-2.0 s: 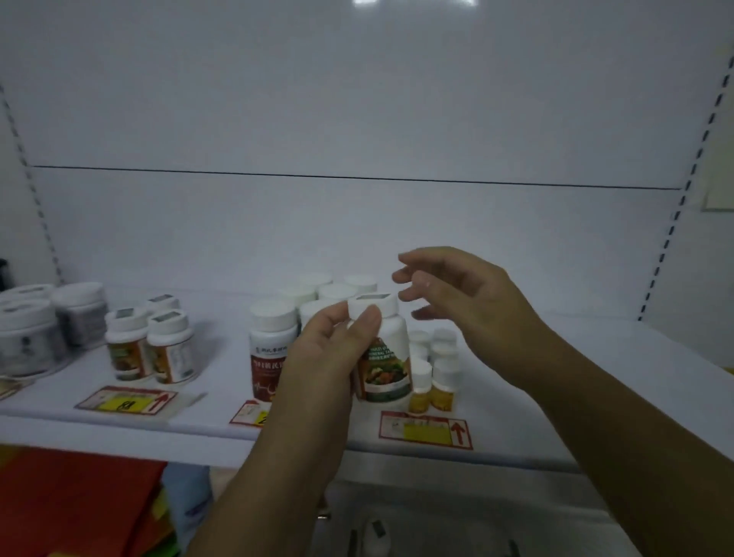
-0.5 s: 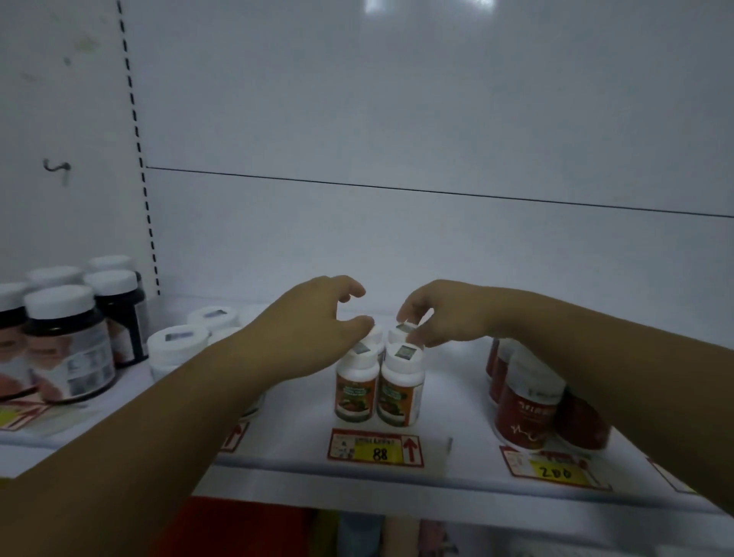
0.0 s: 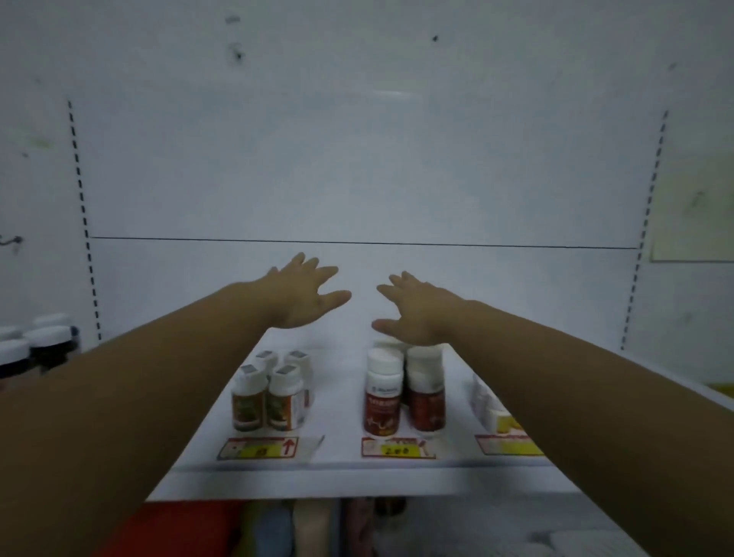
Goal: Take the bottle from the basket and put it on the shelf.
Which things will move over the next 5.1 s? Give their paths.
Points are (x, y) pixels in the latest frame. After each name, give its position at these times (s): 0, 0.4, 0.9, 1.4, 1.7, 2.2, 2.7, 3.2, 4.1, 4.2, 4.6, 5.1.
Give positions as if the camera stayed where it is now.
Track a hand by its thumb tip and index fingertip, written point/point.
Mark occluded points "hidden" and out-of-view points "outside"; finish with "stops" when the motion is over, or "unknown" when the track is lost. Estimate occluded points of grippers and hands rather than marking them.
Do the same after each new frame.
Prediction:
white bottle with orange and green label: outside outside outside outside outside outside outside outside (277, 305) (278, 316) (279, 349) (276, 354)
wide white bottle with grey print: hidden outside outside outside outside outside outside outside (170, 308) (169, 307) (150, 294) (129, 349)
left hand: (347, 291)/(334, 263) (530, 475)/(508, 464) outside outside outside (532, 554)/(517, 545) outside outside/(413, 535) (175, 274)/(174, 266) (171, 276)/(170, 268) (161, 273)/(162, 263) (160, 345)/(153, 344)
right hand: (371, 319)/(377, 279) outside/(557, 536) outside outside/(434, 546) outside (586, 532)/(566, 545) outside (473, 546)/(445, 550) (256, 285)/(270, 286) (258, 300)/(273, 295) (268, 341)/(276, 335) (260, 332)/(271, 324)

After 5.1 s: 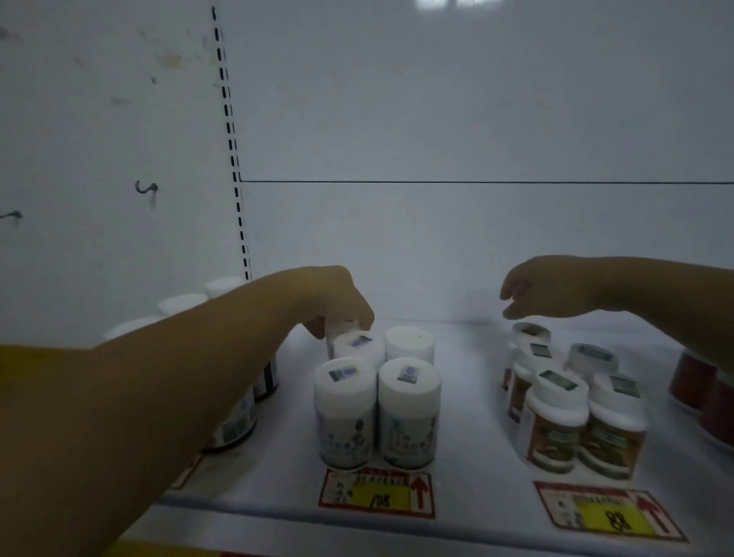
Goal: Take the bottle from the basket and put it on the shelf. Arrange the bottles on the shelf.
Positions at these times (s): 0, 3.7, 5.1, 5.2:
left hand: (370, 325)/(354, 323) (62, 308)/(72, 282) (371, 379)/(340, 316) (368, 381)/(334, 311)
right hand: (499, 312)/(499, 300) (200, 242)/(246, 244) (437, 332)/(394, 340) (437, 334)/(397, 342)

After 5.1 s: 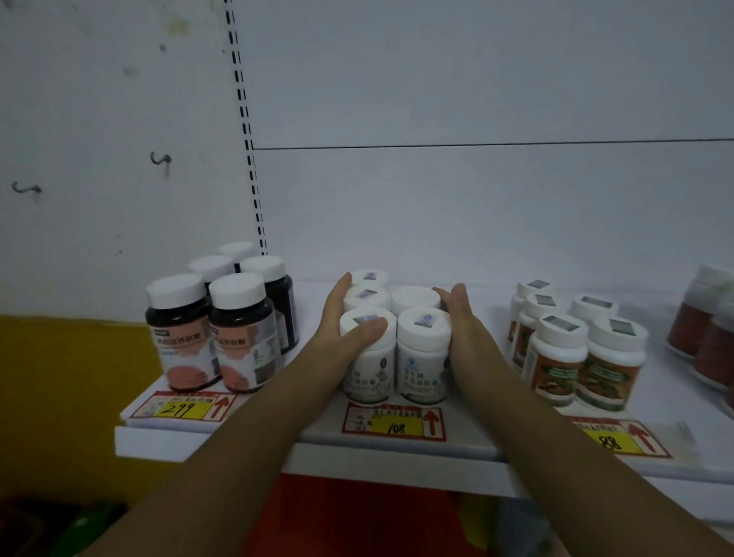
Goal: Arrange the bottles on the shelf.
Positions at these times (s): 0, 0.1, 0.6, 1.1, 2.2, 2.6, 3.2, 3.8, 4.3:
left hand: (388, 322)/(357, 269) (385, 323)/(350, 267) (353, 287)/(360, 284) (358, 285)/(374, 281) (563, 310)/(538, 283) (560, 313)/(534, 287) (543, 302)/(511, 290) (518, 303)/(488, 287) outside
right hand: (448, 283)/(406, 295) (447, 285)/(409, 297) (354, 241)/(346, 227) (366, 272)/(365, 262) (613, 294)/(571, 299) (612, 299)/(574, 301) (537, 264)/(532, 262) (527, 256)/(523, 254) outside

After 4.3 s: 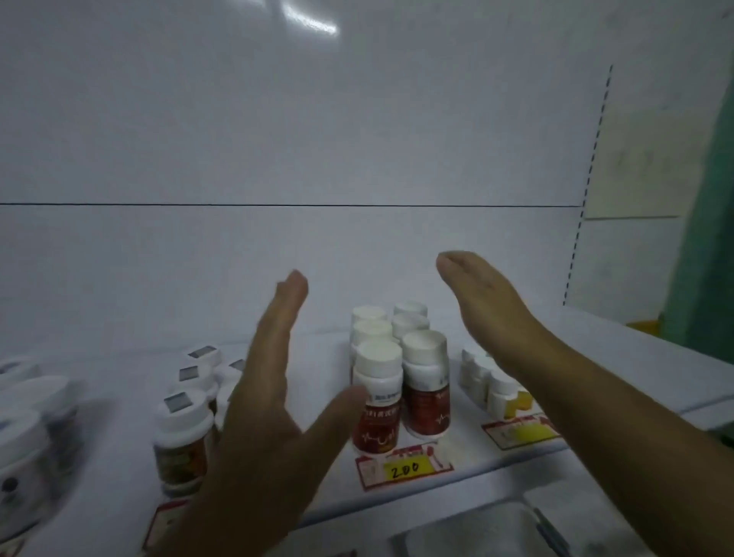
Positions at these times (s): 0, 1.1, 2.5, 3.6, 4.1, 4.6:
left hand: (370, 386)/(301, 278) (410, 407)/(361, 332) (380, 341)/(341, 325) (142, 291)/(131, 276) unknown
right hand: (443, 251)/(436, 244) (442, 328)/(402, 350) (388, 307)/(383, 326) (492, 274)/(482, 275) (511, 321)/(478, 331) (511, 325)/(471, 341)

